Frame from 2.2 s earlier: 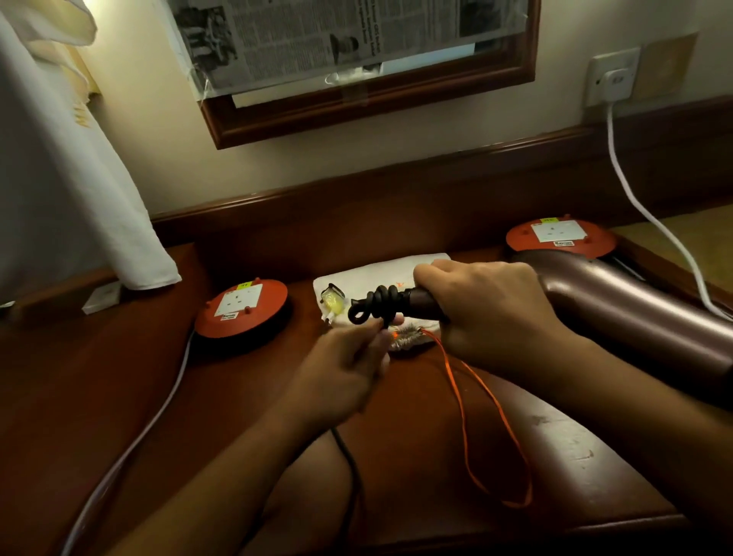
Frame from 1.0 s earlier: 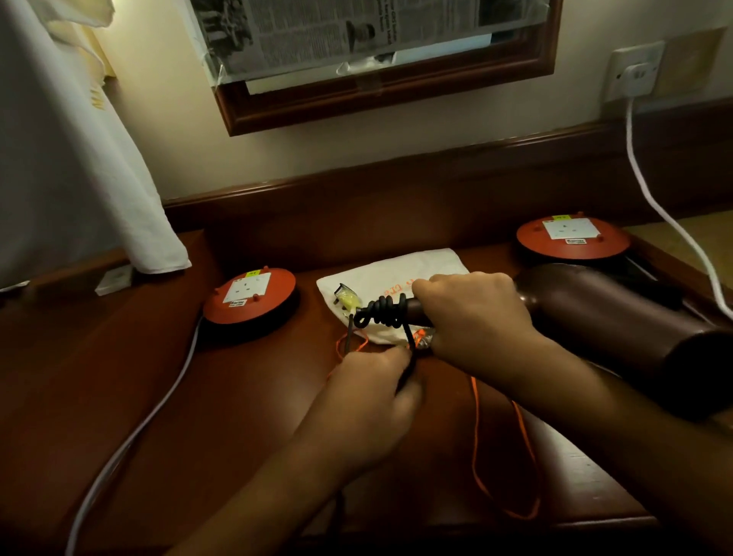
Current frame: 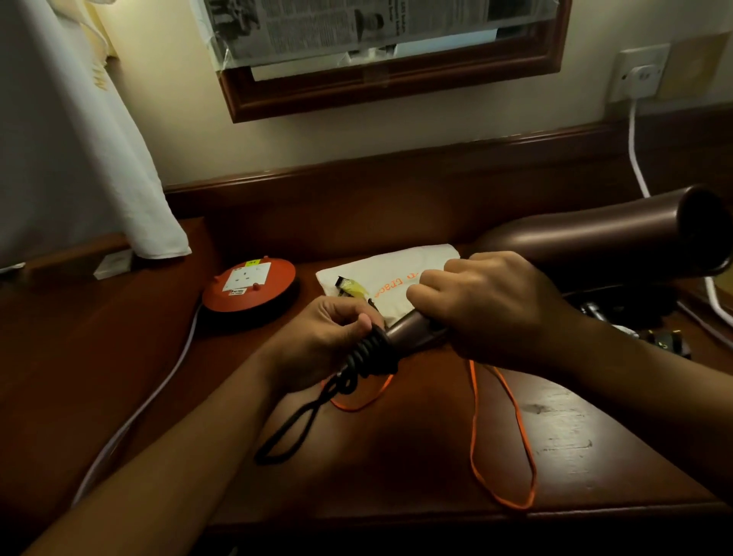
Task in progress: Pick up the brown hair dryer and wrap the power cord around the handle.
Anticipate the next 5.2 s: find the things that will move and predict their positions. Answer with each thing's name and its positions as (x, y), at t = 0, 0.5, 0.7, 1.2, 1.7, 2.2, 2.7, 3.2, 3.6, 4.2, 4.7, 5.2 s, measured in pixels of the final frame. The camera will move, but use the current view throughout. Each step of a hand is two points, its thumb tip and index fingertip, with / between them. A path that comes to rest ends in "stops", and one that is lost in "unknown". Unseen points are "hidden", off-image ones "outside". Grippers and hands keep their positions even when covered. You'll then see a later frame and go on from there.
brown hair dryer: (550, 254) (550, 284) (551, 294) (549, 282) (557, 264) (558, 265) (511, 264) (512, 242) (497, 244) (527, 248) (566, 258) (552, 228)
left hand: (383, 319)/(387, 334) (370, 331)/(382, 356) (382, 351)/(388, 331) (365, 308)/(360, 304) (359, 292)/(365, 299) (342, 321)/(358, 292) (349, 306)/(371, 288) (344, 254)/(355, 251) (355, 251)/(356, 246) (279, 324)/(270, 281) (258, 294)/(268, 282) (393, 246)/(389, 217)
right hand: (443, 313)/(434, 309) (432, 324)/(427, 304) (420, 305)/(419, 289) (419, 309)/(393, 295) (425, 289)/(412, 271) (443, 258)/(439, 239) (417, 269)/(399, 253) (424, 265)/(385, 245) (394, 260)/(356, 247) (439, 258)/(395, 226) (475, 271)/(443, 231) (452, 230)/(422, 179)

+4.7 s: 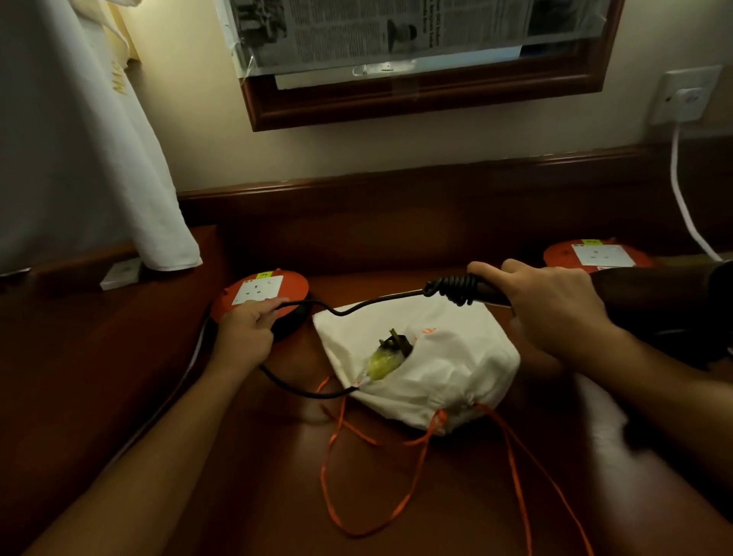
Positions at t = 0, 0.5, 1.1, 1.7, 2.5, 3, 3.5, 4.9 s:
brown hair dryer: (613, 298) (603, 267) (595, 244) (579, 226) (560, 237) (533, 222) (547, 201) (584, 192)
left hand: (270, 314)/(281, 300) (420, 274)/(415, 240) (439, 269)/(447, 272) (399, 229)/(410, 233) (408, 278)/(417, 267) (366, 236)/(391, 225) (393, 236)/(390, 232) (402, 221)/(420, 234)
right hand: (505, 303)/(473, 258) (485, 259)/(457, 204) (477, 239)/(453, 198) (453, 247)/(439, 243) (442, 236)/(433, 215) (421, 249)/(408, 237) (434, 188)/(427, 163) (436, 197)/(434, 173)

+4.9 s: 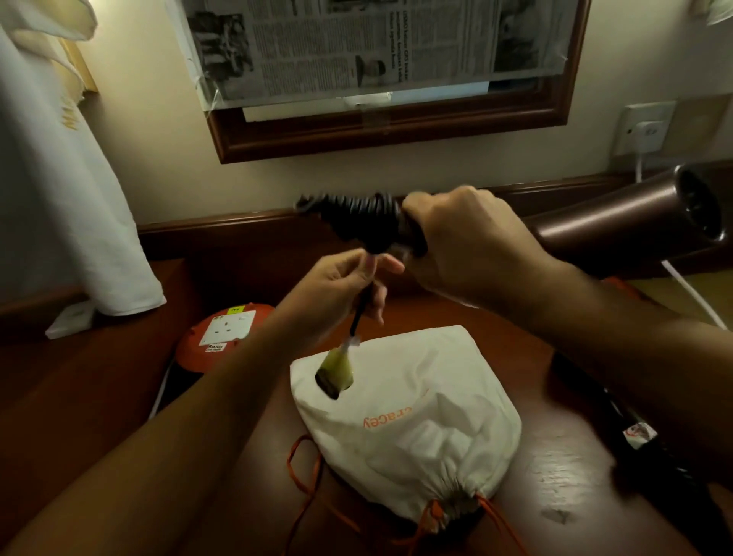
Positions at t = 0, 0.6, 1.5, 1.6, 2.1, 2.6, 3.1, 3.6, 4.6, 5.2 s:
brown hair dryer: (555, 238) (553, 259) (520, 347) (524, 351) (539, 350) (529, 351) (522, 354) (503, 353) (347, 344) (262, 378)
white drawstring storage bag: (412, 415) (412, 415) (412, 415) (412, 415) (412, 415) (412, 415) (412, 415) (412, 415) (404, 404) (405, 357)
left hand: (374, 263)/(392, 275) (403, 323)/(410, 312) (372, 335)/(376, 341) (374, 329)/(379, 335) (385, 363)/(397, 342) (407, 445)/(393, 374) (403, 384)/(381, 354) (403, 435)/(394, 348) (320, 410)/(289, 385) (257, 469)/(196, 440)
right hand: (406, 241)/(403, 216) (431, 298)/(418, 292) (391, 396)/(383, 377) (392, 388)/(387, 369) (401, 355)/(397, 317) (418, 365)/(402, 329) (398, 380)/(390, 364) (389, 408)/(383, 385) (406, 418)/(394, 392) (344, 356)/(335, 339)

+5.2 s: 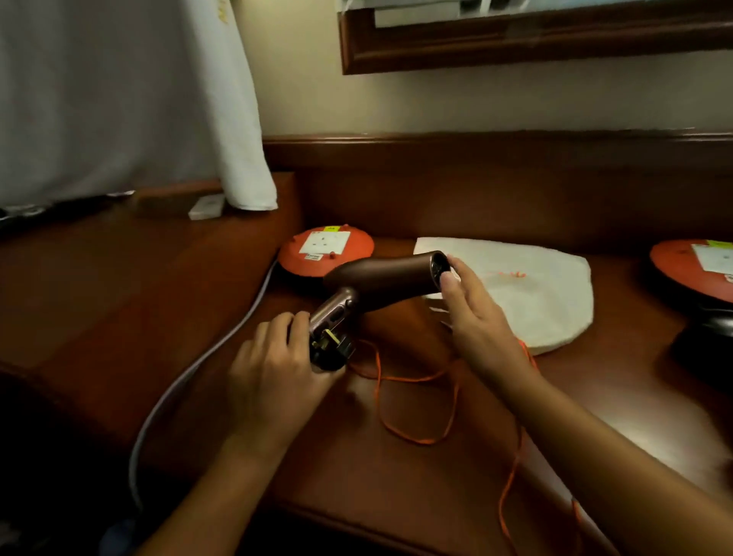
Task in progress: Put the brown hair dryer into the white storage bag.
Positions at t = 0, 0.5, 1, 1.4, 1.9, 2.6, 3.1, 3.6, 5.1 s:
brown hair dryer: (357, 287) (321, 300) (322, 300) (322, 300) (322, 300) (322, 300) (322, 300) (322, 303) (474, 316)
white drawstring storage bag: (513, 292) (513, 292) (513, 292) (514, 284) (522, 282) (529, 282) (512, 309) (512, 309) (525, 295)
left hand: (346, 359)/(300, 322) (329, 412)/(276, 331) (359, 380)/(304, 316) (492, 332)/(493, 322) (499, 338)/(497, 334) (439, 275)/(432, 271) (322, 339)/(301, 295) (302, 375)/(307, 327) (497, 321)/(486, 291)
right hand: (446, 276)/(437, 261) (392, 322)/(403, 302) (507, 341)/(500, 322) (507, 343)/(506, 331) (500, 345)/(519, 333) (618, 332)/(593, 293) (489, 353)/(488, 339) (486, 360)/(473, 336) (549, 284)/(560, 282)

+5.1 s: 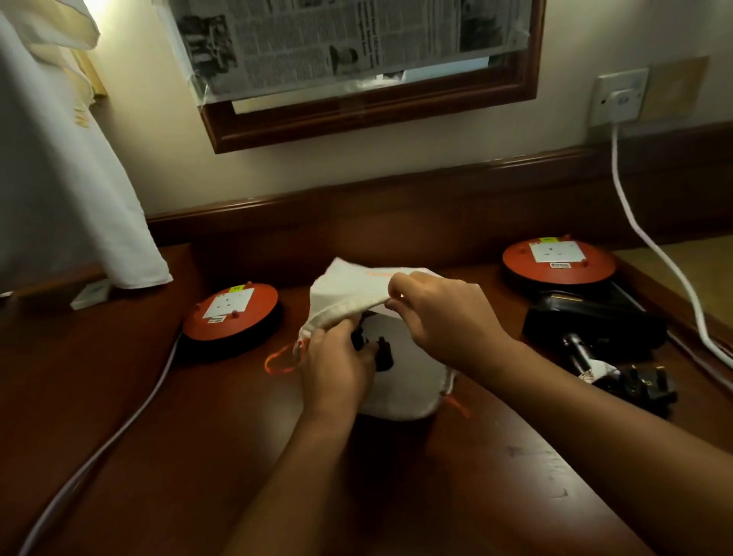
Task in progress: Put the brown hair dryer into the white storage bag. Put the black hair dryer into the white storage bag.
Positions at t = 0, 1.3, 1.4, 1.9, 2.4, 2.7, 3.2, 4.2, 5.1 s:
white drawstring storage bag: (378, 315) (372, 323) (362, 325) (355, 346) (379, 345) (374, 346) (376, 345) (357, 335) (357, 335)
left hand: (372, 342)/(361, 318) (339, 348)/(320, 328) (348, 350)/(327, 314) (303, 302)/(289, 290) (325, 297)/(325, 289) (340, 332)/(326, 295) (334, 333)/(327, 307) (471, 374)/(465, 344) (631, 368)/(585, 369)
right hand: (390, 302)/(398, 299) (400, 373)/(407, 325) (375, 383)/(374, 350) (399, 282)/(396, 273) (418, 285)/(423, 274) (386, 312)/(379, 301) (399, 294)/(407, 268) (543, 376)/(555, 341) (638, 421)/(642, 372)

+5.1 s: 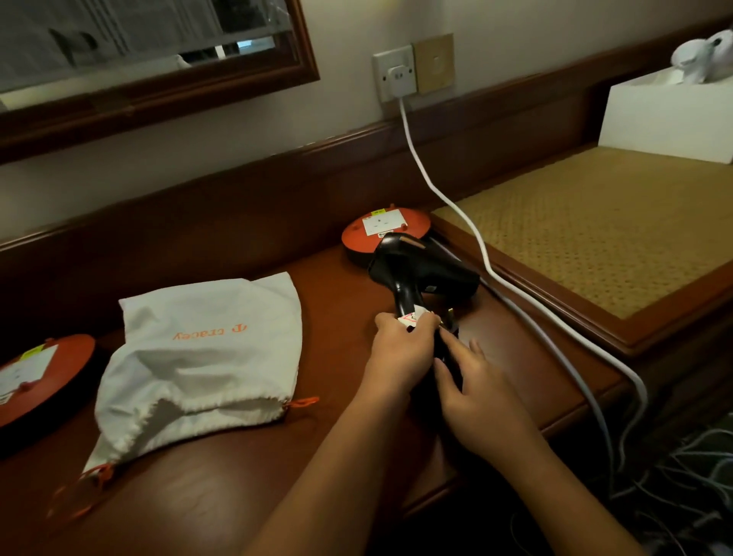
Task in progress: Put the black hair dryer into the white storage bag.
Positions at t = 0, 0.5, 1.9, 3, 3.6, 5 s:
white drawstring storage bag: (204, 361) (204, 361) (172, 331) (209, 341) (189, 350) (187, 348)
black hair dryer: (409, 277) (234, 323) (183, 352) hidden (69, 426) (69, 426)
left hand: (431, 313)/(406, 324) (225, 410)/(224, 392) (137, 407)/(161, 350) (178, 429)/(173, 414) (141, 477)/(155, 467) (186, 426)/(192, 422)
right hand: (436, 358)/(435, 314) (327, 388)/(318, 380) (242, 315)/(224, 294) (229, 413)/(230, 398) (199, 408)/(228, 399) (203, 411)/(208, 402)

